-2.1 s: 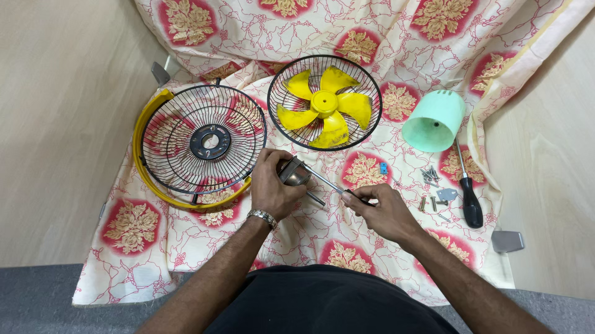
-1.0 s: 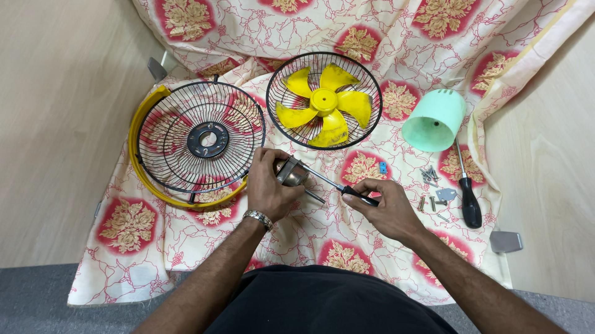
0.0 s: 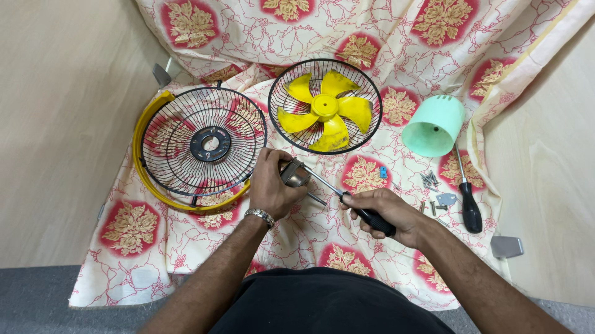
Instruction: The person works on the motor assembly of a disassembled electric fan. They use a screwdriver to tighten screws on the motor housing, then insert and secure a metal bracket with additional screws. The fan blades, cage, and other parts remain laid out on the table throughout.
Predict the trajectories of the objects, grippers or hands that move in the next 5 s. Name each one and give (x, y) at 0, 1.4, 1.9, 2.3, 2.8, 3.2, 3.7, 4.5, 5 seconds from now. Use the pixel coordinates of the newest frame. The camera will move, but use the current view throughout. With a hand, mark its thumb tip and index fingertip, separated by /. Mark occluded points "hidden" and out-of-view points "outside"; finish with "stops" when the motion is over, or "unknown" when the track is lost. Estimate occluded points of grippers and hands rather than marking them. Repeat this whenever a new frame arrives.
black-handled screwdriver: (347, 197) (347, 192) (347, 192) (347, 192) (346, 194) (346, 195) (346, 187) (345, 182) (344, 182)
right hand: (347, 199)/(344, 212) (348, 202)/(347, 203) (350, 202)/(349, 203) (350, 195)/(344, 207) (355, 187)/(341, 205) (349, 205)/(348, 205) (350, 196)/(355, 198) (345, 188)/(347, 203) (345, 186)/(349, 205)

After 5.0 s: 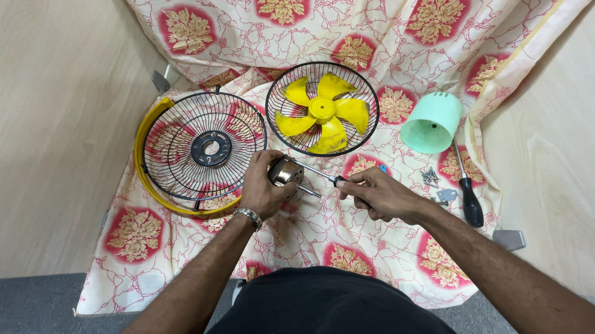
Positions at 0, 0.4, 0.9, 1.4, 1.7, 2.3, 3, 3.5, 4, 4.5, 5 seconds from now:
black-handled screwdriver: (338, 181) (339, 184) (339, 192) (336, 191) (335, 187) (336, 185) (340, 203) (355, 189) stops
left hand: (293, 188)/(280, 158) (293, 188)/(281, 158) (293, 193)/(281, 158) (294, 193)/(279, 159) (293, 194)/(277, 158) (290, 195)/(275, 162) (298, 197)/(285, 164) (297, 196)/(282, 164) (298, 196)/(282, 163) (298, 195)/(281, 163) (297, 208)/(290, 158)
right hand: (339, 186)/(344, 204) (339, 185)/(342, 205) (345, 187)/(339, 211) (336, 192)/(339, 213) (332, 197)/(343, 190) (338, 189)/(345, 207) (343, 209)/(340, 222) (355, 200)/(362, 193) (423, 198)/(428, 192) (429, 187)/(436, 186) (425, 182)/(430, 183)

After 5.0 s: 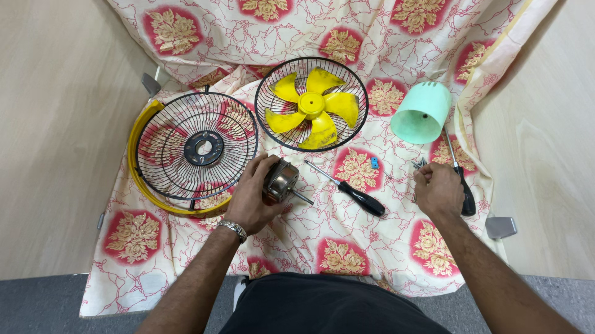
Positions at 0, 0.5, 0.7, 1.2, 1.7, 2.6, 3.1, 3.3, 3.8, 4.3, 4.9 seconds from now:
metal fan motor: (281, 181) (277, 179) (278, 183) (281, 185) (278, 185) (279, 187) (278, 188) (278, 188) (279, 187) (284, 185) (293, 179)
small metal screw: hidden (378, 167) (346, 174) (298, 184) (293, 181) (296, 186) (296, 187) (296, 187) (298, 184) (297, 184) hidden
left hand: (287, 208)/(277, 157) (290, 201)/(267, 158) (293, 198)/(265, 166) (290, 204)/(271, 166) (287, 207)/(277, 168) (283, 210)/(280, 169) (284, 211)/(280, 170) (284, 212)/(280, 169) (282, 211)/(281, 170) (283, 207)/(290, 167) (294, 198)/(306, 162)
right hand: (415, 175)/(421, 176) (388, 161)/(385, 164) (349, 176)/(346, 174) (304, 191)/(306, 189) (297, 186)/(300, 184) (300, 195)/(300, 188) (303, 196)/(302, 189) (301, 196)/(300, 187) (300, 189)/(300, 178) (302, 190)/(298, 175) (300, 193)/(306, 182)

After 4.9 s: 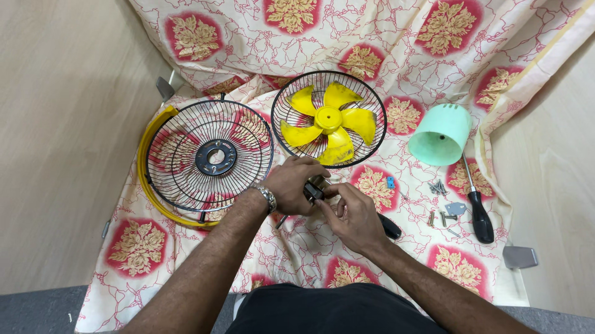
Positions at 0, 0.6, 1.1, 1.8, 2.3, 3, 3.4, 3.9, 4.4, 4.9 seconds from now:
left hand: (313, 210)/(326, 174) (307, 209)/(313, 172) stops
right hand: (319, 205)/(325, 195) (314, 205)/(321, 200) (357, 196)/(359, 197) (446, 197)/(449, 191) (443, 198)/(450, 197) (395, 190)/(393, 185) (330, 192)/(328, 191) (322, 191)/(323, 190) stops

